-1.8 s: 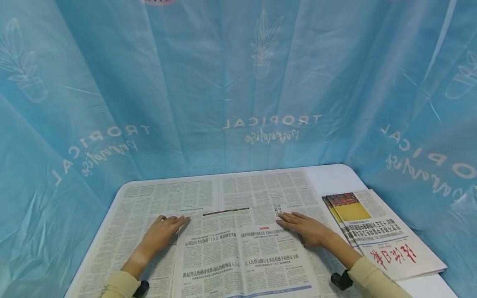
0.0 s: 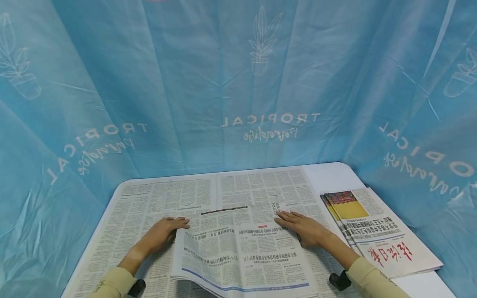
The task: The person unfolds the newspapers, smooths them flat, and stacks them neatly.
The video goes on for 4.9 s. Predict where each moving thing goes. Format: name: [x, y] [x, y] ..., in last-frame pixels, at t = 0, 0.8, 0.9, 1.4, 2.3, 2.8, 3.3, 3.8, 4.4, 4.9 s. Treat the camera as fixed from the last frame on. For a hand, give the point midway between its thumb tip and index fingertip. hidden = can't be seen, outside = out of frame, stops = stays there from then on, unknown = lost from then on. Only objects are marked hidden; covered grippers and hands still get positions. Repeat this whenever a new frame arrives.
left hand: [185, 227] [183, 223] [182, 223] [181, 225] [182, 222] [184, 228] [181, 228] [182, 228] [187, 255] [187, 280]
right hand: [285, 231] [286, 227] [287, 227] [286, 228] [284, 228] [285, 229] [284, 229] [284, 228] [291, 233] [293, 270]

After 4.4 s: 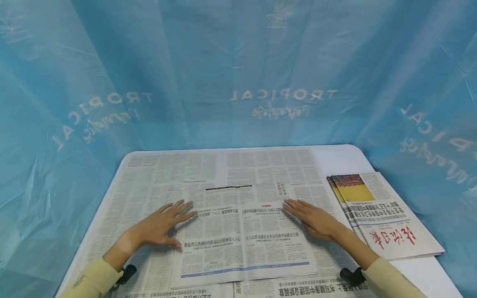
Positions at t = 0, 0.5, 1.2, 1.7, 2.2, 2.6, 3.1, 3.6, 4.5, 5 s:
large printed newspaper: [242, 233] [243, 235] [243, 236] [240, 223] [239, 220] [238, 218] [238, 213] [237, 211] [235, 197] [237, 204]
left hand: [192, 230] [192, 252] [192, 236] [189, 219] [188, 212] [187, 207] [185, 205] [181, 191] [191, 183] [190, 189]
right hand: [294, 214] [294, 249] [291, 239] [286, 228] [287, 228] [290, 229] [280, 202] [289, 188] [284, 176] [285, 184]

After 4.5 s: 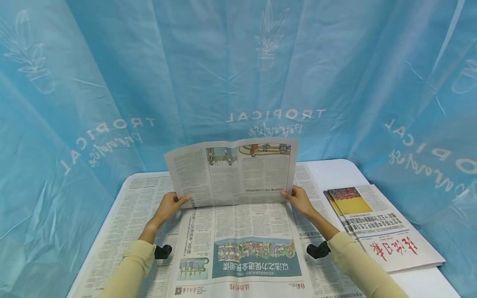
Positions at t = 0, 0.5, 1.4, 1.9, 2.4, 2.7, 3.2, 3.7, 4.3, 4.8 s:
large printed newspaper: [235, 213] [236, 219] [236, 225] [237, 226] [237, 227] [239, 226] [235, 225] [237, 224] [236, 222] [241, 224]
left hand: [191, 199] [190, 205] [189, 217] [189, 218] [186, 214] [203, 215] [254, 209] [277, 202] [277, 196] [262, 196]
right hand: [282, 190] [283, 198] [287, 210] [289, 215] [290, 214] [295, 222] [296, 222] [293, 223] stops

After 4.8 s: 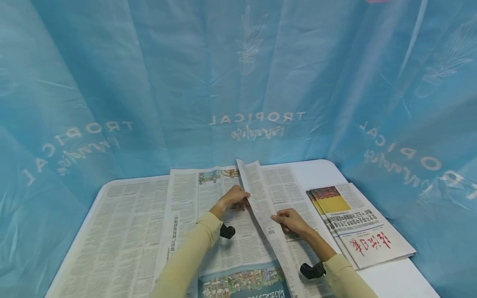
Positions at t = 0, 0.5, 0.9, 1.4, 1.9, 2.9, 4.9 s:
large printed newspaper: [227, 228] [223, 228] [223, 228] [221, 229] [219, 231] [209, 234] [204, 237]
left hand: [247, 198] [213, 195] [183, 193] [184, 207] [174, 222] [158, 229] [93, 244]
right hand: [277, 222] [277, 222] [278, 223] [277, 222] [276, 222] [284, 220] [311, 216]

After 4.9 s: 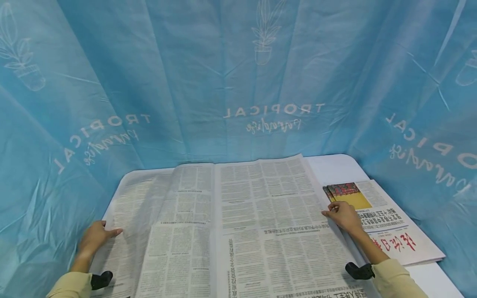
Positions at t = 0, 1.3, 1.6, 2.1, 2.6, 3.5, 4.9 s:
folded newspaper with red and yellow photo: [382, 221] [382, 221] [382, 221] [382, 221] [382, 221] [382, 221] [372, 224]
left hand: [115, 230] [108, 227] [108, 227] [111, 228] [111, 226] [160, 207] [250, 210]
right hand: [328, 213] [332, 215] [332, 215] [332, 215] [334, 213] [349, 218] [356, 237]

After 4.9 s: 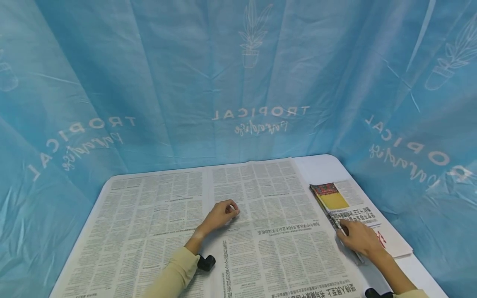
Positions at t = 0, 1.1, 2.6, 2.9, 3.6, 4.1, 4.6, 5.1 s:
folded newspaper with red and yellow photo: [356, 219] [329, 226] [311, 228] [308, 229] [304, 231] [298, 232] [294, 231] [285, 231]
left hand: [240, 212] [262, 212] [274, 219] [272, 220] [271, 217] [266, 221] [261, 219] [252, 221]
right hand: [341, 233] [316, 243] [299, 252] [296, 252] [288, 253] [279, 253] [275, 249] [272, 246]

